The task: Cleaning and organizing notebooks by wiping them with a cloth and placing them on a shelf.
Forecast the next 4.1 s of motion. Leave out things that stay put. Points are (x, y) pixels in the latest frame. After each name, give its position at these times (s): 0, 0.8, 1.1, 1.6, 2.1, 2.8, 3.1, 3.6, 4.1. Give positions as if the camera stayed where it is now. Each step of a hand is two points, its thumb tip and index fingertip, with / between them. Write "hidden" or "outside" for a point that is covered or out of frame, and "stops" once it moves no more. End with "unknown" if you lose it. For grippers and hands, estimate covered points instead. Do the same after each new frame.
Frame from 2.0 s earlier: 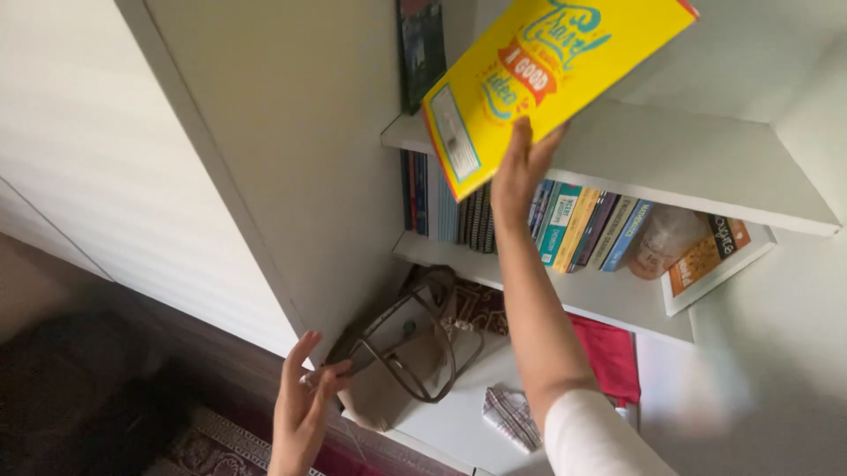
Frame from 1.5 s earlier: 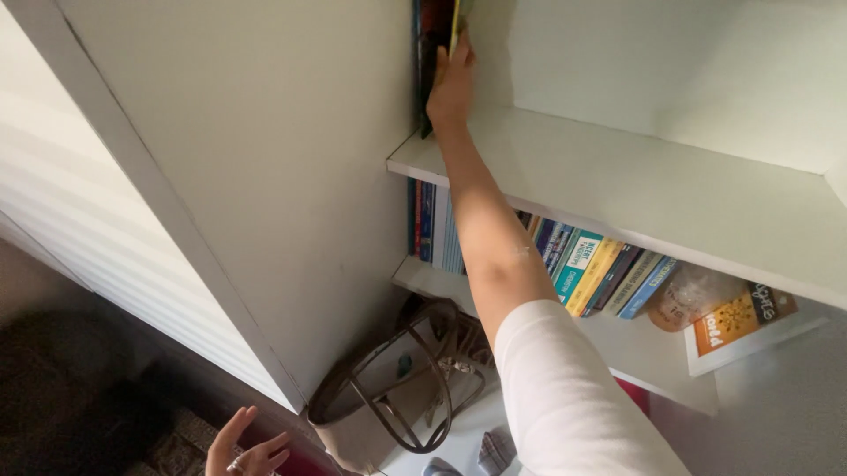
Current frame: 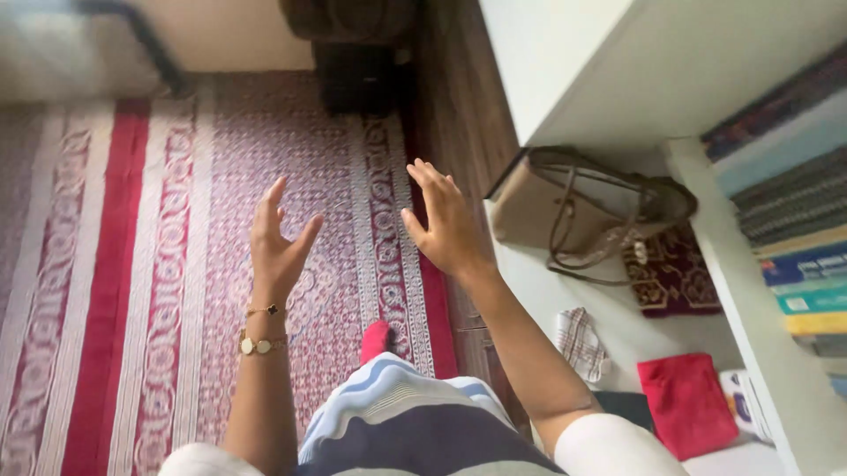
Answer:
left hand: (319, 219)/(280, 179) outside outside outside outside outside outside outside outside
right hand: (405, 211)/(413, 168) (72, 424)/(42, 398) outside outside outside outside outside outside outside

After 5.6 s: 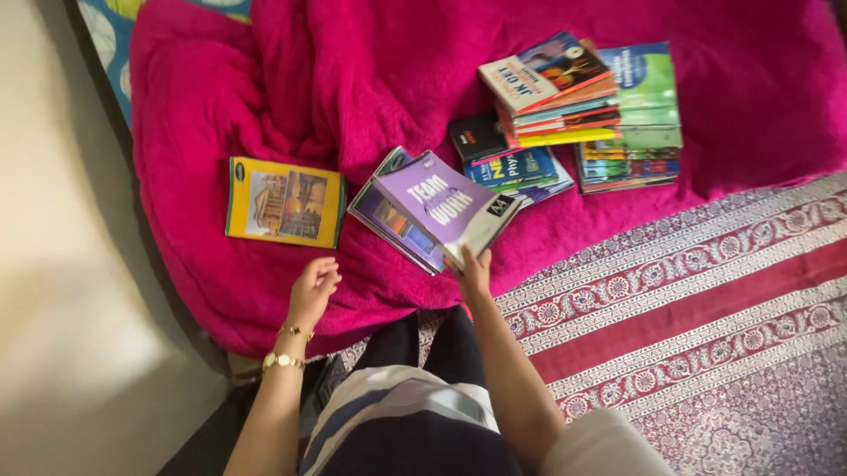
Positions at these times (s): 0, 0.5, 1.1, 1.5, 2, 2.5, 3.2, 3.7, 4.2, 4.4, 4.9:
purple TEAM WORK notebook: (445, 206) (488, 327) outside outside outside outside outside outside outside outside outside
left hand: (334, 272)/(333, 259) (434, 247)/(440, 239) outside/(625, 457) outside outside outside outside outside outside outside outside
right hand: (466, 245)/(473, 245) (504, 382)/(526, 357) outside outside outside outside outside outside outside outside outside

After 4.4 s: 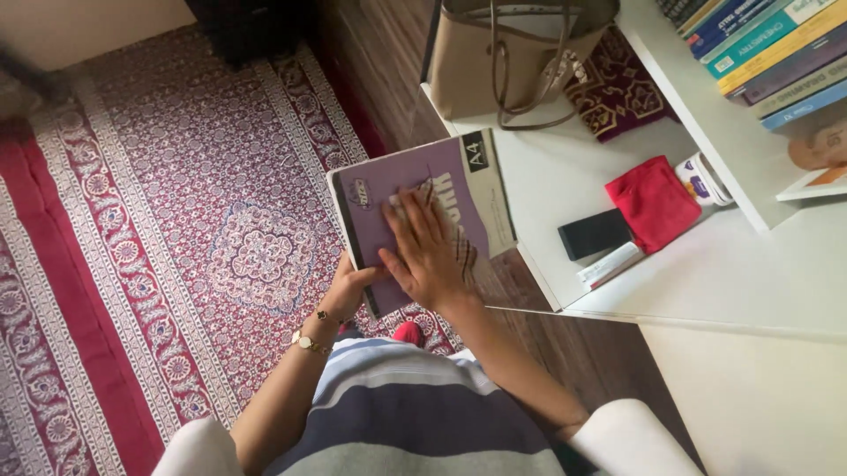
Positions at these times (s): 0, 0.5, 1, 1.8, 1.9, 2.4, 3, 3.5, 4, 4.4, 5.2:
purple TEAM WORK notebook: (418, 218) (375, 235) (366, 247) (356, 238) (365, 243) (330, 227) (315, 232) (325, 213) (354, 221) (347, 218) (363, 247)
white checkered cloth: (443, 235) (390, 282) (345, 271) (335, 248) (333, 223) (353, 270) (393, 270) (386, 296) (428, 269) (333, 309) (335, 203)
left hand: (378, 270)/(382, 242) (341, 292)/(348, 262) (325, 303)/(331, 265) (314, 283)/(322, 247) (328, 287)/(330, 267) (305, 269)/(307, 242) (283, 277)/(297, 248) (243, 225)/(209, 173) (307, 256)/(294, 214) (299, 243)/(297, 217) (318, 258)/(314, 222)
right hand: (383, 251)/(387, 209) (360, 272)/(348, 225) (329, 265)/(314, 221) (300, 273)/(268, 246) (291, 243)/(262, 212) (327, 298)/(334, 230) (369, 260)/(357, 244) (377, 262)/(382, 249) (432, 250)/(440, 228) (320, 331)/(320, 270) (354, 176)/(358, 131)

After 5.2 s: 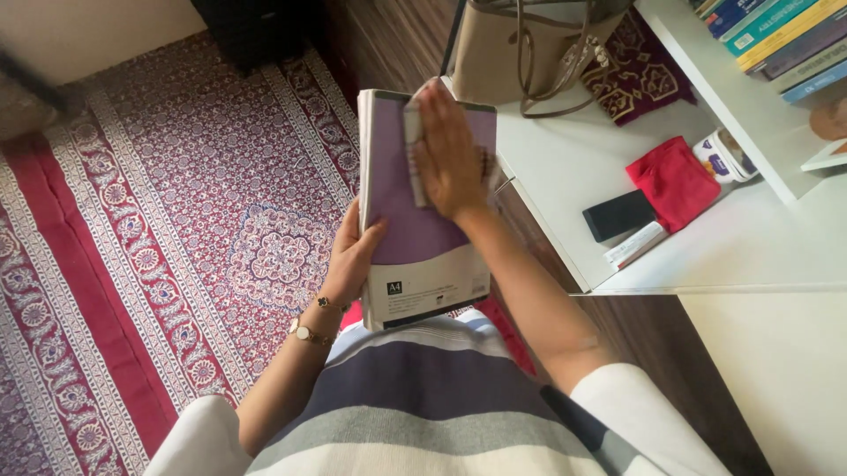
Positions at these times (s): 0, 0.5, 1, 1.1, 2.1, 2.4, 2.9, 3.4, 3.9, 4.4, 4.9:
purple TEAM WORK notebook: (423, 212) (436, 221) (433, 227) (434, 228) (371, 111) (363, 65) (353, 81) (345, 92) (369, 130) (371, 172) (394, 190)
white checkered cloth: (426, 148) (424, 178) (398, 160) (404, 133) (482, 186) (422, 217) (413, 233) (423, 238) (368, 202) (382, 179) (396, 190)
left hand: (382, 222)/(376, 189) (394, 237)/(397, 218) (397, 239)/(393, 203) (400, 239)/(395, 204) (351, 165)/(323, 132) (369, 141)/(336, 116) (357, 168)/(330, 145) (343, 168)/(314, 140) (342, 187)/(336, 162) (371, 213)/(352, 181) (392, 241)/(372, 203)
right hand: (426, 135)/(430, 91) (378, 208)/(380, 197) (383, 188)/(367, 167) (401, 138)/(380, 107) (502, 163)/(484, 152) (430, 195)/(422, 178) (434, 211)/(424, 195) (439, 218)/(441, 202) (371, 209)/(360, 162) (396, 186)/(389, 133) (405, 217)/(402, 163)

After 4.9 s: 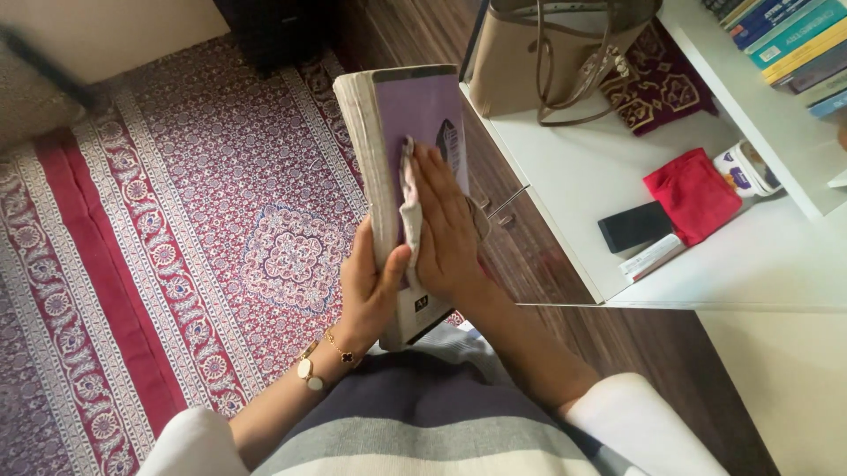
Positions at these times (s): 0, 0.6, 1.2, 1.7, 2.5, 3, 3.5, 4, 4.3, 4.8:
purple TEAM WORK notebook: (408, 198) (438, 234) (407, 167) (429, 236) (445, 205) (433, 199) (419, 208) (407, 213) (394, 216) (384, 207)
white checkered cloth: (410, 198) (439, 156) (465, 238) (545, 251) (428, 237) (409, 227) (379, 200) (357, 181) (365, 174) (430, 232)
left hand: (406, 249)/(386, 211) (437, 276)/(414, 212) (412, 202)/(373, 154) (349, 222)/(361, 210) (399, 242)/(397, 226) (380, 219)/(393, 210) (359, 221)/(378, 220) (346, 224)/(368, 228) (346, 218)/(362, 226) (328, 211)/(349, 205)
right hand: (419, 225)/(417, 172) (454, 158)/(432, 117) (442, 265)/(461, 225) (517, 245)/(528, 241) (418, 243)/(417, 198) (395, 251)/(396, 199) (371, 230)/(370, 181) (350, 209)/(338, 169) (359, 194)/(348, 152) (419, 263)/(417, 216)

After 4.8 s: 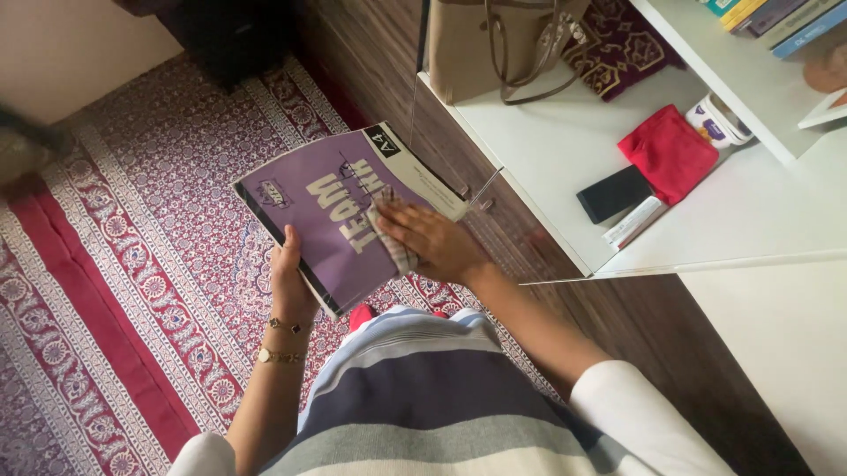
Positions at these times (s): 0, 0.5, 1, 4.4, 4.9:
purple TEAM WORK notebook: (347, 214) (357, 202) (407, 161) outside outside
white checkered cloth: (396, 235) (530, 158) (547, 190) stops
left hand: (287, 228)/(311, 217) (283, 215)/(308, 211) (364, 158)/(371, 150) unknown
right hand: (392, 266)/(381, 219) (530, 175)/(537, 149) (486, 216)/(469, 167) outside outside

